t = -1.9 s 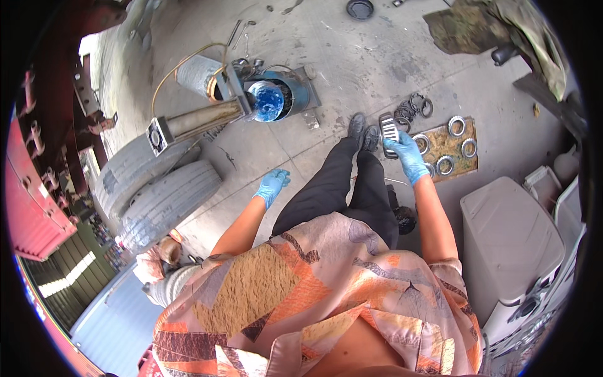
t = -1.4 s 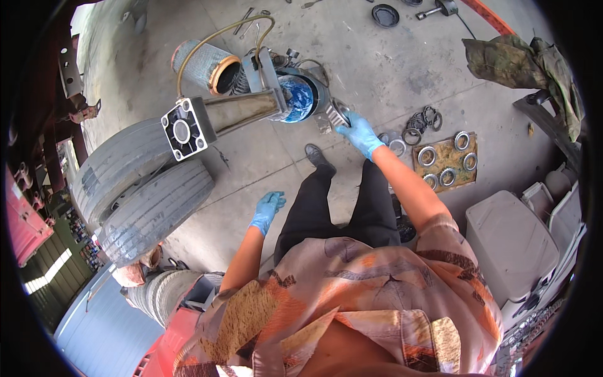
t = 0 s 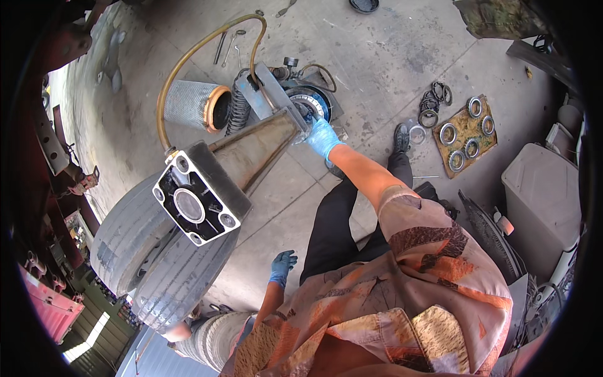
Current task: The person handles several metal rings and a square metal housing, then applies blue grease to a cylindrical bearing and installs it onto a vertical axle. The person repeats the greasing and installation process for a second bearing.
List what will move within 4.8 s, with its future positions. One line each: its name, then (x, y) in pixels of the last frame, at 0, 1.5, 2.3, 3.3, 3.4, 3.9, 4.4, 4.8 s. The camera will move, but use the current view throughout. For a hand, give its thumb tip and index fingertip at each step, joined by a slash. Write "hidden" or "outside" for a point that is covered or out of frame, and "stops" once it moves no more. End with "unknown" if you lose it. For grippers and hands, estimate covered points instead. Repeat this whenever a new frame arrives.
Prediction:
tapered roller bearing: (305, 110) (299, 130) (296, 121) (302, 116) stops
left hand: (287, 251)/(293, 251) (295, 263)/(301, 261) (293, 264)/(299, 261) (279, 246)/(286, 243) (278, 247)/(285, 244) (274, 244)/(281, 240) stops
right hand: (312, 134)/(308, 125) (324, 113)/(322, 108) (331, 103)/(326, 105) (425, 187)/(421, 186) (422, 184)/(419, 182) (415, 190)/(413, 180) (413, 192)/(412, 184) (408, 163)/(405, 163)

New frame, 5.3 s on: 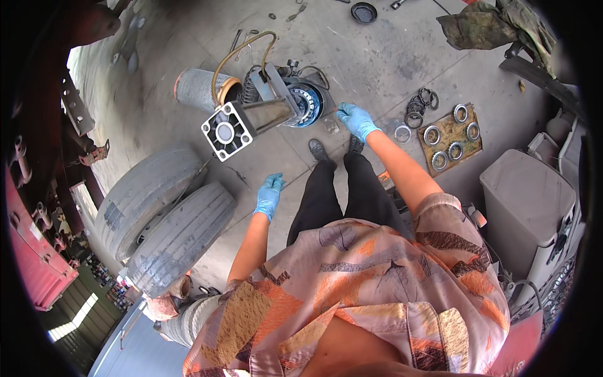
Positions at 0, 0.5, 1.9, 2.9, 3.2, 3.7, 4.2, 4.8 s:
tapered roller bearing: (300, 105) (294, 101) (298, 105) (294, 105) (294, 104) (290, 116) (283, 129) (286, 149)
left hand: (279, 179)/(280, 174) (248, 135)/(257, 127) (305, 126)/(304, 122) (301, 122)/(298, 112) (302, 123)/(300, 113) (298, 124)/(296, 118) (285, 130)/(281, 124) (268, 145)/(279, 141)
right hand: (339, 113)/(338, 108) (307, 107)/(293, 97) (313, 121)/(310, 113) (325, 113)/(321, 108) (327, 115)/(323, 110) (329, 120)/(323, 114) (325, 119)/(320, 118) (300, 140)/(304, 135)

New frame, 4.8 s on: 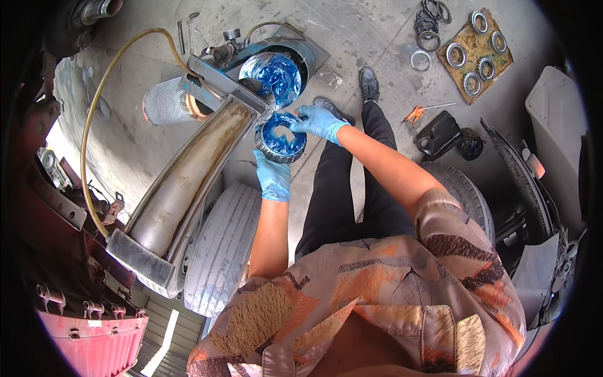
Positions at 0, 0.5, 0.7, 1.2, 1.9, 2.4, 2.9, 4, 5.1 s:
tapered roller bearing: (281, 138) (303, 155) (314, 164) (407, 183) hidden hidden hidden hidden hidden
left hand: (255, 148)/(267, 134) (267, 165)/(285, 146) (262, 176)/(286, 147) (251, 207)/(379, 113) unknown
right hand: (291, 125)/(296, 113) (310, 137)/(325, 125) (329, 138)/(350, 119) (503, 124)/(498, 102) unknown

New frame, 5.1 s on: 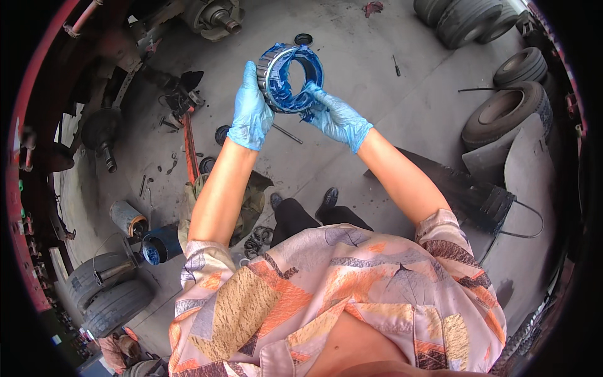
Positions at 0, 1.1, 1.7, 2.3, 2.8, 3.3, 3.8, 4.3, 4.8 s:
tapered roller bearing: (290, 79) (260, 33) (244, 16) (231, 6) (222, 16) (232, 23) (243, 40) (249, 35) (251, 34)
left hand: (249, 64)/(268, 63) (227, 26)/(246, 31) (216, 9)/(231, 8) outside (225, 7)/(218, 9) (230, 14)/(228, 19) (227, 38)/(235, 41) (225, 38)/(239, 43) (234, 27)/(242, 33)
right hand: (312, 83)/(303, 88) (272, 10)/(264, 8) (244, 14)/(242, 18) (232, 1)/(233, 2) (229, 29)/(219, 40) (240, 34)/(229, 54) (247, 12)/(248, 25) (250, 21)/(234, 18) (246, 31)/(242, 29)

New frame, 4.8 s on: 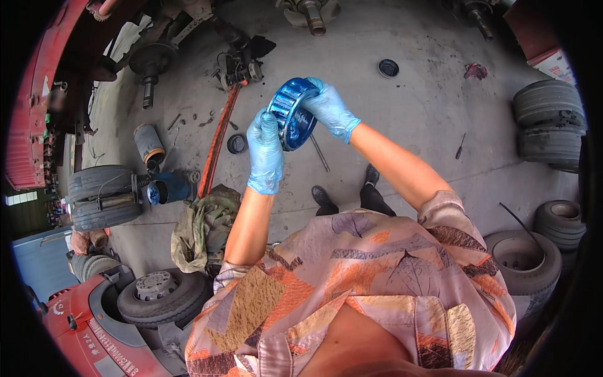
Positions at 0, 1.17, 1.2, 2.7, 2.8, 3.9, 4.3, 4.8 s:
tapered roller bearing: (293, 113) (285, 67) (285, 67) (306, 103) (294, 105) (290, 96) (295, 96) (282, 93)
left hand: (265, 114)/(283, 108) (291, 79)/(277, 65) (291, 79)/(277, 65) (315, 109)/(303, 99) (312, 109)/(300, 96) (272, 103)/(270, 97) (290, 103)/(286, 85) (270, 97)/(267, 93)
right hand: (294, 97)/(292, 88) (299, 58)/(298, 48) (299, 60)/(298, 50) (305, 76)/(299, 70) (288, 92)/(280, 74) (329, 98)/(319, 70) (297, 98)/(280, 75) (324, 105)/(312, 92)

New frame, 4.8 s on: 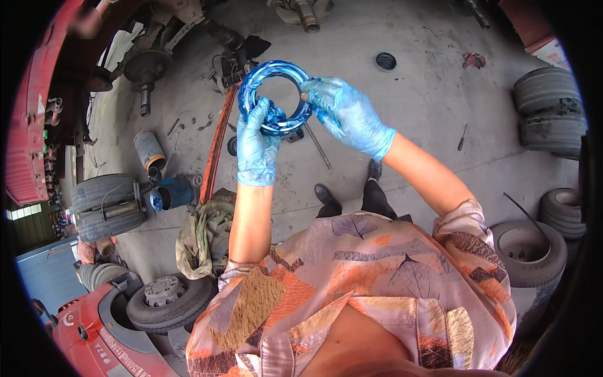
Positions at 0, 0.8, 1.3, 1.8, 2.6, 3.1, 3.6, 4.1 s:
tapered roller bearing: (275, 98) (304, 79) (355, 54) (345, 45) (311, 17) (318, 18) (306, 19) (304, 28)
left hand: (263, 103)/(260, 98) (273, 83)/(292, 77) (311, 45)/(336, 47) (303, 19)/(337, 26) (272, 8)/(307, 11) (281, 1)/(314, 7) (283, 18)/(296, 16) (283, 27)/(296, 25)
right hand: (319, 108)/(305, 95) (332, 86)/(322, 58) (379, 67)/(373, 40) (329, 30)/(318, 27) (311, 26)/(295, 16) (305, 7)/(296, 11) (321, 8)/(312, 5) (308, 15)/(301, 16)

